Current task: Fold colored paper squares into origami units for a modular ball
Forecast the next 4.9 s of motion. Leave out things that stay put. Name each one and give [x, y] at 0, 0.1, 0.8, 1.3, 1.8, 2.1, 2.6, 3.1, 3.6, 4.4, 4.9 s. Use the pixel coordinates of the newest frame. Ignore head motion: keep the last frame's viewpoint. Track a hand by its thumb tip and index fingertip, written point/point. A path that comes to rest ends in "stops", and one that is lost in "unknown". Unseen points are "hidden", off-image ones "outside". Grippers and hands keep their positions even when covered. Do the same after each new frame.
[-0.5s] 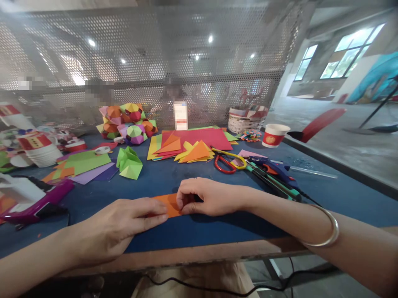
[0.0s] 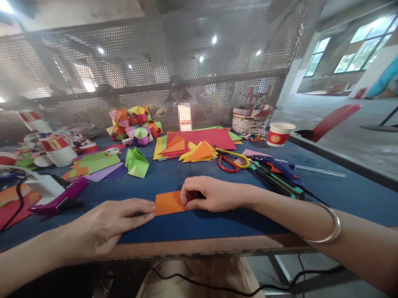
orange paper square: [174, 202] [174, 202] [178, 200] [174, 202] [176, 201] [177, 200] [180, 200] [176, 198] [169, 182] [171, 168] [169, 167]
left hand: [122, 221]/[158, 218] [123, 219]/[158, 219] [160, 208]/[185, 219] [133, 216]/[164, 222] [143, 212]/[174, 212] [153, 212]/[183, 218] [151, 212]/[183, 214] [151, 213]/[181, 215] [161, 155]/[173, 159] [176, 162]/[178, 164] [171, 159]/[174, 158]
right hand: [186, 209]/[188, 208] [186, 210]/[187, 209] [187, 208]/[186, 208] [187, 209]/[186, 208] [186, 208]/[183, 208] [190, 206]/[179, 216] [207, 200]/[199, 217] [198, 182]/[190, 186] [178, 185]/[173, 175] [183, 180]/[177, 176] [185, 182]/[175, 183]

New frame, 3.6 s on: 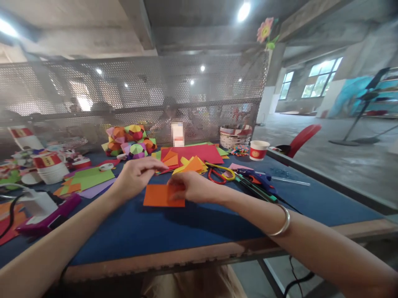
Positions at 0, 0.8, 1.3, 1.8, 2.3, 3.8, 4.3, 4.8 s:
orange paper square: [164, 195] [167, 182] [165, 182] [168, 178] [167, 179] [168, 191] [170, 186] [171, 183]
left hand: [158, 170]/[168, 174] [171, 177]/[173, 179] [167, 173]/[169, 173] [170, 176]/[170, 174] [167, 179]/[169, 173] [178, 197]/[175, 193] [170, 168]/[172, 180] [174, 183]/[171, 180]
right hand: [173, 199]/[168, 189] [177, 193]/[172, 189] [179, 195]/[170, 197] [179, 194]/[172, 195] [179, 186]/[175, 187] [172, 186]/[178, 185] [173, 185]/[177, 183] [173, 180]/[180, 183]

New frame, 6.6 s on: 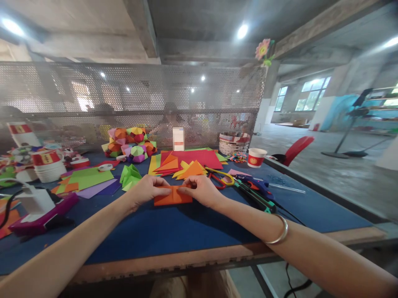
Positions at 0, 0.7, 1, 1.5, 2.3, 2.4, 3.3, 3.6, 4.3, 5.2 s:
left hand: [174, 192]/[171, 194] [173, 198]/[169, 201] [171, 198]/[168, 201] [170, 197]/[172, 191] [150, 217]/[175, 212] [151, 217]/[175, 213] [152, 216]/[175, 212] [152, 217]/[179, 210] [157, 211]/[173, 214] [155, 211]/[173, 214]
right hand: [176, 190]/[183, 192] [178, 196]/[181, 197] [178, 197]/[181, 197] [179, 198]/[182, 197] [179, 198]/[181, 191] [178, 198]/[181, 191] [184, 206]/[180, 189] [188, 204]/[176, 191] [190, 207]/[169, 211] [195, 205]/[188, 216]

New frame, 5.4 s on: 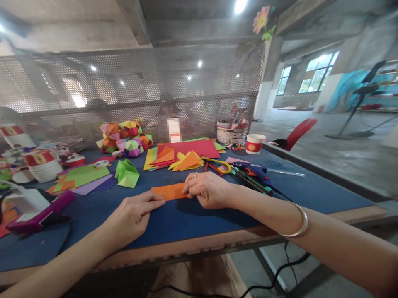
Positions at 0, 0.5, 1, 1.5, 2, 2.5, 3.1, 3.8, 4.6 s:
orange paper square: [170, 192] [170, 192] [169, 191] [168, 193] [169, 191] [168, 193] [168, 193] [165, 184] [163, 183]
left hand: [150, 203]/[168, 205] [150, 204]/[168, 205] [148, 205]/[172, 203] [124, 209]/[153, 206] [145, 201]/[169, 199] [130, 204]/[156, 208] [155, 164]/[166, 166] [164, 167]/[168, 175] [164, 169]/[172, 178]
right hand: [195, 193]/[192, 204] [191, 193]/[176, 198] [190, 196]/[172, 203] [190, 197]/[173, 205] [190, 197]/[172, 204] [190, 197]/[172, 204] [166, 194]/[170, 187] [168, 184]/[165, 181] [174, 176]/[161, 175]

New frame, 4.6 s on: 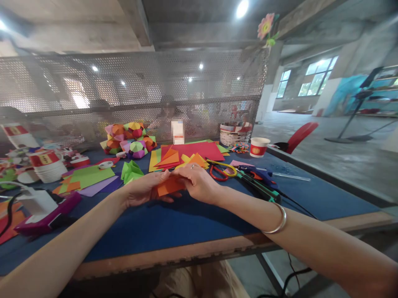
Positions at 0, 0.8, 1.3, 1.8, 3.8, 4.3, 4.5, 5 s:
orange paper square: [170, 185] [166, 170] [167, 169] [169, 166] [175, 164] [174, 163] [174, 163] [171, 162]
left hand: [173, 172]/[180, 181] [163, 160]/[169, 164] [169, 179]/[171, 170] [169, 182]/[170, 169] [177, 182]/[174, 171] [179, 182]/[177, 177] [179, 183]/[176, 178] [177, 181]/[172, 177]
right hand: [181, 179]/[168, 178] [181, 172]/[176, 176] [179, 179]/[168, 177] [174, 178]/[175, 180] [173, 172]/[178, 173] [172, 172]/[179, 175] [173, 172]/[179, 174] [167, 180]/[172, 180]

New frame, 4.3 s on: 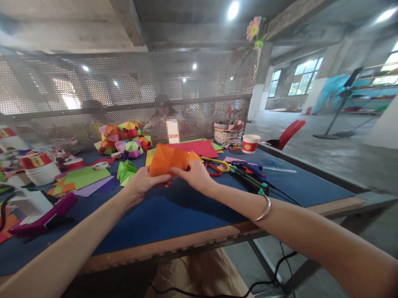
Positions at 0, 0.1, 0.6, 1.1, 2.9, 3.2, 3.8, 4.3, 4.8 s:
left hand: [175, 177]/[172, 174] [175, 179]/[171, 175] [172, 177]/[168, 174] [172, 178]/[169, 176] [172, 179]/[167, 178] [172, 181]/[167, 178] [173, 178]/[165, 182] [171, 176]/[163, 181] [171, 175]/[163, 179]
right hand: [168, 169]/[175, 172] [168, 169]/[175, 171] [163, 177]/[168, 177] [164, 176]/[170, 176] unknown

